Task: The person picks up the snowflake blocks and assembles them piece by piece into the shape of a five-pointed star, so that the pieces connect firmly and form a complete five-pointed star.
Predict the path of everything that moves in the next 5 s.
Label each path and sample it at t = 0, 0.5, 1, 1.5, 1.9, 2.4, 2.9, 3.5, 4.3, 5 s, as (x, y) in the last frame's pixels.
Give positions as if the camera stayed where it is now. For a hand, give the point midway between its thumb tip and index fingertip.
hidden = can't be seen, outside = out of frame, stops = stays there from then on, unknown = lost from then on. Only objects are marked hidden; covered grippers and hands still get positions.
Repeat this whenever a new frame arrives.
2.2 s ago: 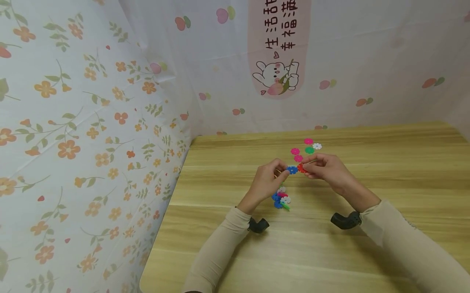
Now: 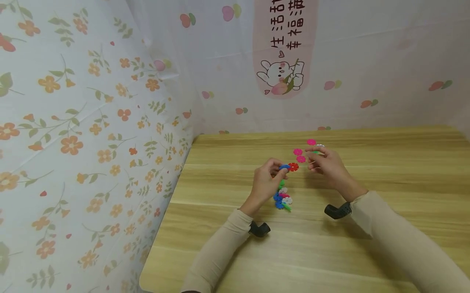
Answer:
red snowflake block: (293, 167) (291, 165) (295, 165) (295, 165) (297, 168) (300, 170) (302, 172) (300, 174) (299, 169) (299, 173)
light green snowflake block: (317, 157) (317, 157) (317, 157) (315, 164) (315, 160) (304, 164) (302, 167) (300, 168) (298, 163) (300, 166)
right hand: (309, 151) (320, 155) (319, 158) (319, 166) (316, 164) (308, 161) (307, 163) (304, 164) (313, 145) (305, 158)

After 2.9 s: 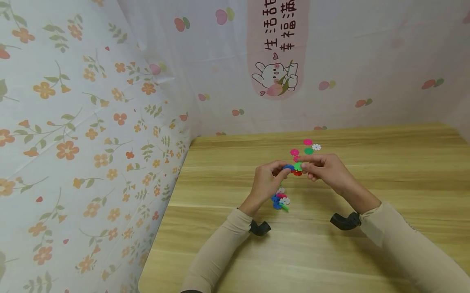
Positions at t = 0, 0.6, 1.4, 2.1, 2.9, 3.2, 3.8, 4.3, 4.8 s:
pink snowflake block: (297, 159) (297, 159) (297, 159) (297, 156) (300, 161) (303, 166) (311, 168) (309, 168) (305, 170)
right hand: (302, 163) (299, 164) (308, 145) (301, 158) (304, 166) (306, 170) (314, 171) (313, 171) (310, 173)

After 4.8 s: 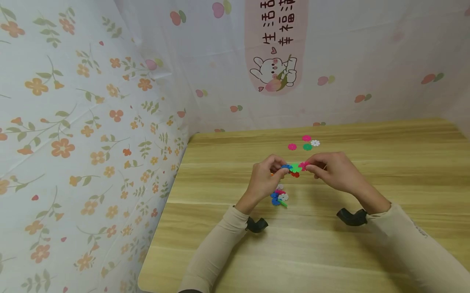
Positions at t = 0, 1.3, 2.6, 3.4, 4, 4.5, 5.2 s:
blue snowflake block: (286, 168) (273, 164) (242, 170) (255, 172) (271, 171) stops
red snowflake block: (295, 174) (282, 169) (250, 174) (263, 177) (278, 177) stops
light green snowflake block: (295, 168) (281, 164) (249, 170) (262, 173) (278, 172) stops
pink snowflake block: (303, 166) (289, 160) (255, 165) (270, 168) (286, 169) stops
orange, yellow and white snowflake cluster: hidden (272, 175) (270, 173) (284, 167) (300, 157) stops
left hand: (290, 168) (278, 164) (248, 170) (260, 173) (277, 172) (281, 172) (279, 169)
right hand: (309, 170) (295, 153) (275, 173) (282, 170) (299, 160) stops

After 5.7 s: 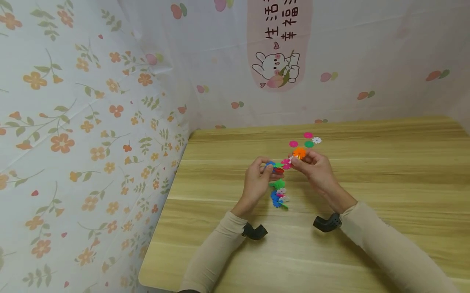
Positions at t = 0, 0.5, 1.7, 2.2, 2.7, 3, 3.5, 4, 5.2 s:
blue snowflake block: (270, 164) (274, 165) (278, 198) (276, 197) (278, 200) (278, 200) (278, 198) (277, 197) (282, 196)
red snowflake block: (278, 171) (281, 171) (285, 191) (283, 191) (286, 192) (286, 192) (285, 191) (284, 190) (289, 190)
light green snowflake block: (278, 165) (282, 165) (280, 189) (277, 188) (280, 191) (280, 191) (280, 189) (279, 188) (284, 187)
pink snowflake block: (286, 164) (288, 161) (282, 181) (279, 180) (281, 182) (281, 182) (281, 180) (280, 180) (285, 179)
pink snowflake block: (294, 143) (294, 143) (294, 143) (294, 143) (294, 143) (294, 144) (296, 148) (295, 154) (294, 169)
orange, yellow and white snowflake cluster: (298, 155) (296, 148) (275, 168) (273, 167) (275, 168) (274, 169) (275, 167) stops
right hand: (297, 157) (300, 152) (295, 150) (301, 136) (298, 141) (296, 144) (297, 148) (297, 159) (298, 171)

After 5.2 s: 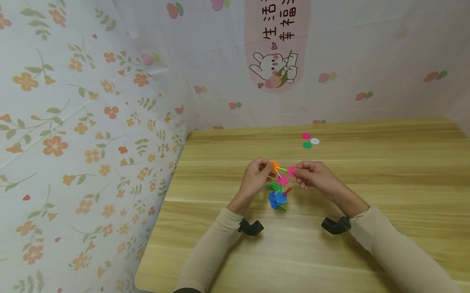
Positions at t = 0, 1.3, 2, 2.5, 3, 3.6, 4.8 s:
blue snowflake block: (280, 198) (282, 201) (287, 200) (268, 196) (263, 198) (267, 201) (287, 206)
red snowflake block: (287, 191) (289, 194) (290, 191) (278, 190) (266, 190) (271, 193) (292, 197)
light green snowflake block: (282, 189) (282, 192) (284, 191) (265, 188) (260, 190) (264, 194) (286, 197)
pink snowflake block: (283, 181) (284, 183) (282, 182) (262, 180) (257, 183) (261, 185) (283, 189)
pink snowflake block: (292, 171) (289, 171) (282, 170) (263, 168) (258, 172) (263, 174) (285, 176)
orange, yellow and white snowflake cluster: (275, 168) (276, 170) (267, 171) (248, 171) (243, 175) (248, 176) (269, 177)
green snowflake cluster: (274, 186) (274, 186) (274, 186) (274, 186) (274, 187) (278, 182) (288, 162)
left hand: (276, 166) (277, 170) (283, 170) (263, 170) (258, 174) (263, 176) (286, 176)
right hand: (296, 173) (292, 171) (286, 164) (284, 172) (281, 184) (286, 178) (297, 163)

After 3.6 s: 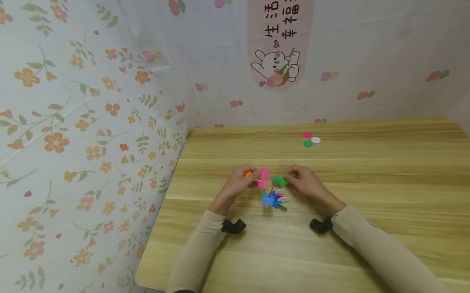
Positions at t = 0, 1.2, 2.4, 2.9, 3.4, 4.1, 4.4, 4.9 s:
blue snowflake block: (268, 199) (288, 205) (286, 201) (287, 198) (289, 197) (296, 198) (300, 198) (313, 203)
red snowflake block: (272, 191) (292, 196) (291, 193) (291, 190) (292, 189) (298, 189) (301, 189) (307, 194)
light green snowflake block: (265, 192) (286, 196) (285, 192) (285, 190) (286, 189) (292, 190) (296, 191) (304, 199)
pink snowflake block: (262, 183) (284, 188) (284, 184) (283, 182) (284, 181) (288, 182) (290, 185) (295, 195)
pink snowflake block: (264, 173) (286, 175) (285, 172) (284, 171) (284, 171) (286, 170) (288, 173) (284, 186)
orange, yellow and white snowflake cluster: (249, 174) (270, 176) (272, 174) (271, 173) (272, 175) (272, 175) (274, 180) (280, 200)
green snowflake cluster: (279, 181) (290, 161) (295, 158) (293, 158) (293, 159) (291, 156) (289, 158) (279, 171)
left hand: (264, 174) (287, 175) (287, 172) (285, 171) (285, 171) (288, 170) (287, 170) (282, 169)
right hand: (287, 177) (299, 161) (300, 160) (297, 161) (298, 162) (299, 158) (299, 162) (290, 168)

